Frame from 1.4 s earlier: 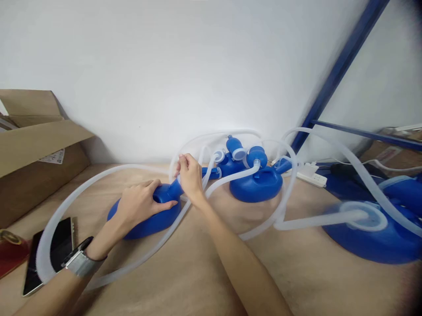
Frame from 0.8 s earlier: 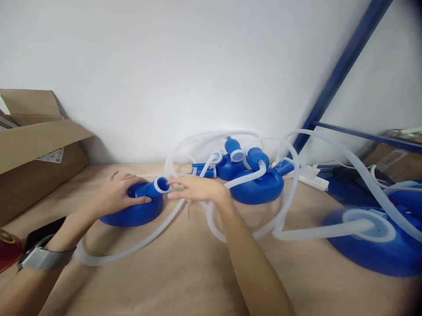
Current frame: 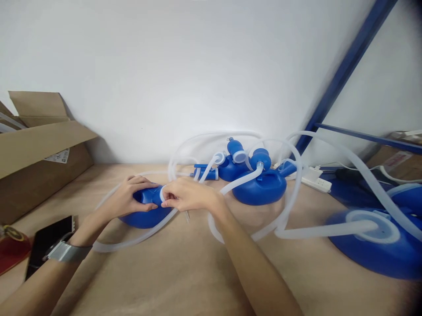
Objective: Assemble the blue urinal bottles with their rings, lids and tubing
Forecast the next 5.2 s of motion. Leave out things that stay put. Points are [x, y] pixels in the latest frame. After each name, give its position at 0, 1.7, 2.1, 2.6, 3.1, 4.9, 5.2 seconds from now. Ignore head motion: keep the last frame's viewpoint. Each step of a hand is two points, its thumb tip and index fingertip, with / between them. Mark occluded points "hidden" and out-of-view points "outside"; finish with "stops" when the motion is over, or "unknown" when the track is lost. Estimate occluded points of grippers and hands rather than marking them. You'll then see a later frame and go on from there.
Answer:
blue urinal bottle: [144, 209] [83, 183] stops
translucent tube with cap: [119, 247] [112, 236] [92, 229] [140, 261] [119, 213] stops
white plastic ring: [163, 195] [210, 233] stops
small blue urinal funnel cup: [205, 172] [205, 172] [205, 172] [205, 172] [206, 171] [213, 183] [207, 184]
left hand: [156, 204]/[159, 188] [111, 161]/[112, 168] [182, 195]/[182, 186] [132, 186]/[134, 181] [193, 179]/[193, 174] [197, 187]/[190, 193] [198, 190]/[200, 175]
right hand: [165, 203]/[172, 205] [184, 211]/[186, 195] [156, 261]/[168, 254] [198, 199]/[199, 180] [208, 185]/[214, 169] [214, 181]/[216, 185] [209, 182]/[209, 180]

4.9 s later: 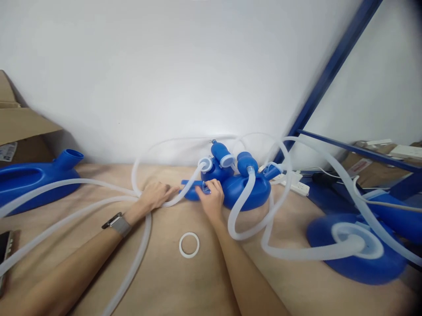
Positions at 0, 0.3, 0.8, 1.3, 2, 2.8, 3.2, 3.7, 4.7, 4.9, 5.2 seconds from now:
small blue urinal funnel cup: [194, 190] [187, 191] [187, 192] [182, 187] [171, 189] [93, 173] [95, 179] stops
clear lid with tab: hidden hidden hidden [199, 188] [186, 211] [183, 260] stops
blue urinal bottle: [216, 174] [216, 174] [216, 174] [216, 174] [216, 174] [216, 174] [216, 174] [212, 175] [203, 183] stops
translucent tube with cap: [165, 140] [165, 140] [165, 140] [165, 140] [165, 140] [165, 140] [165, 140] [165, 139] [166, 133] [161, 134] [155, 128]
left hand: [179, 191]/[171, 197] [179, 195]/[183, 178] [190, 198]/[185, 189] [181, 190]/[176, 182] [172, 195]/[169, 182] [103, 165]/[85, 164] [111, 154]/[108, 151] [209, 166]/[207, 158] [171, 142]/[177, 145] [153, 140]/[156, 140] [165, 161]/[167, 160]
right hand: [198, 185]/[199, 190] [192, 186]/[193, 184] [204, 179]/[197, 186] [201, 179]/[199, 185] [187, 190]/[191, 199] [192, 227]/[194, 222] [210, 192]/[220, 175] [213, 169]/[230, 150] [200, 179]/[212, 161] stops

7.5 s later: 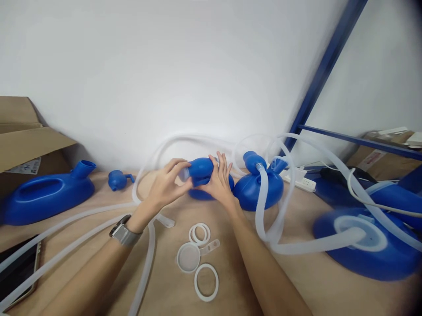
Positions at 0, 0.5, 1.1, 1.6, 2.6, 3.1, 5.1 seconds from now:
translucent tube with cap: [165, 139] [165, 139] [165, 139] [165, 139] [165, 139] [165, 139] [175, 130]
small blue urinal funnel cup: [200, 169] [188, 175] [207, 160] [199, 170] [207, 162] [183, 162] [195, 182]
clear lid with tab: [184, 174] [175, 174] [157, 176] [197, 280] stops
white plastic ring: hidden hidden [201, 154] [188, 167] [189, 260] stops
left hand: [189, 177]/[192, 168] [173, 158]/[175, 164] [162, 167]/[159, 170] [192, 174]/[186, 175] [195, 222]/[200, 218] [189, 162]/[179, 156] [192, 193]/[185, 181]
right hand: [194, 182]/[206, 156] [183, 183]/[182, 162] [200, 175]/[208, 150] [195, 183]/[197, 158] [202, 177]/[209, 149] [210, 161]/[207, 162] [220, 155]/[219, 158]

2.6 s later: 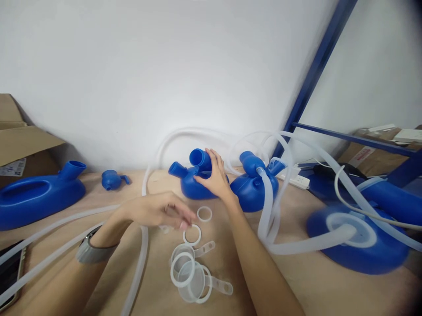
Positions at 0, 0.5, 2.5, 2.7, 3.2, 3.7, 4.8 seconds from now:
translucent tube with cap: [168, 136] [168, 136] [165, 128] [166, 126] [119, 108] [65, 100] [69, 140]
small blue urinal funnel cup: [201, 161] [176, 161] [189, 181] [188, 177] [176, 167] [132, 149] [133, 166]
left hand: [188, 222]/[193, 218] [183, 161]/[173, 154] [186, 193]/[178, 180] [187, 182]/[177, 184] [165, 158]/[163, 171] [132, 147]/[122, 153] [136, 166]/[126, 159]
right hand: [197, 176]/[204, 148] [205, 159]/[202, 161] [215, 153]/[214, 157] [213, 153]/[212, 155] [221, 140]/[215, 141] [179, 143]/[182, 142] [197, 160]/[195, 156]

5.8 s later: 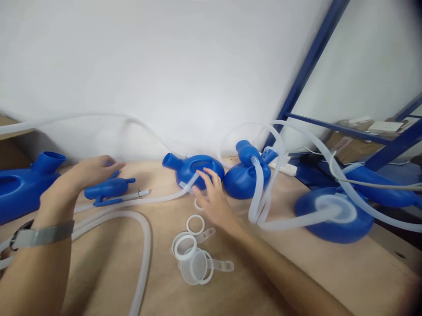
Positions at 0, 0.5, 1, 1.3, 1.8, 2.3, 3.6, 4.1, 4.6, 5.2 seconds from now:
blue urinal bottle: [198, 172] [199, 172] [178, 166] [155, 162] [150, 163] stops
blue urinal bottle: [248, 179] [248, 179] [248, 179] [246, 182] [235, 188] [232, 186] stops
small blue urinal funnel cup with lid: [248, 153] [248, 153] [246, 153] [239, 157] [220, 157] [231, 157] [259, 141] [250, 145] [247, 149] [247, 151]
translucent tube with cap: [255, 219] [255, 219] [255, 219] [255, 219] [245, 216] [242, 211] [275, 209] [272, 207] [254, 210] [253, 210]
left hand: [131, 163]/[120, 166] [193, 188]/[198, 168] [177, 174]/[176, 160] [160, 164]/[161, 156] [224, 167]/[216, 174] [222, 164]/[218, 165] [233, 140]/[233, 154] [226, 149]/[221, 158] [215, 157]/[215, 159] [214, 152]/[209, 159]
right hand: [196, 185]/[196, 170] [228, 191]/[235, 171] [252, 152]/[245, 148] [244, 166]/[246, 167] [230, 170]/[218, 159] [236, 170]/[250, 138] [277, 135]/[283, 117] [260, 141]/[270, 123] [255, 149]/[266, 128] [253, 154]/[266, 129]

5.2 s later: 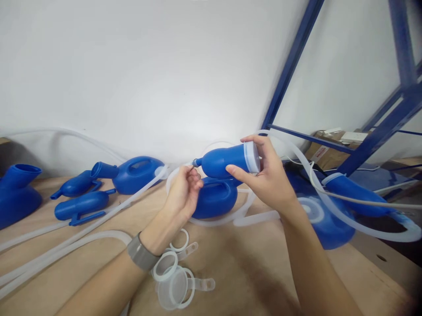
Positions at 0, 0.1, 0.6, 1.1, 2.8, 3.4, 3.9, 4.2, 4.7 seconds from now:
small blue urinal funnel cup with lid: [228, 162] [229, 163] [243, 163] [239, 160] [276, 136] [260, 167] [251, 185] [251, 193] [254, 198]
translucent tube with cap: [214, 223] [215, 222] [213, 220] [219, 223] [203, 144] [210, 123] stops
left hand: [196, 163]/[190, 170] [195, 166]/[190, 170] [193, 166]/[192, 169] [217, 176]/[215, 156] [173, 137]/[173, 137] [235, 168]/[231, 165] [232, 176]/[229, 176] [228, 181]/[230, 191] [223, 180]/[231, 184]
right hand: [228, 166]/[240, 142] [226, 169]/[237, 144] [238, 169]/[249, 135] [238, 160]/[247, 135] [281, 139]/[305, 112] [256, 153]/[266, 144] [243, 177]/[250, 165] [242, 187]/[244, 168] [250, 193]/[251, 173]

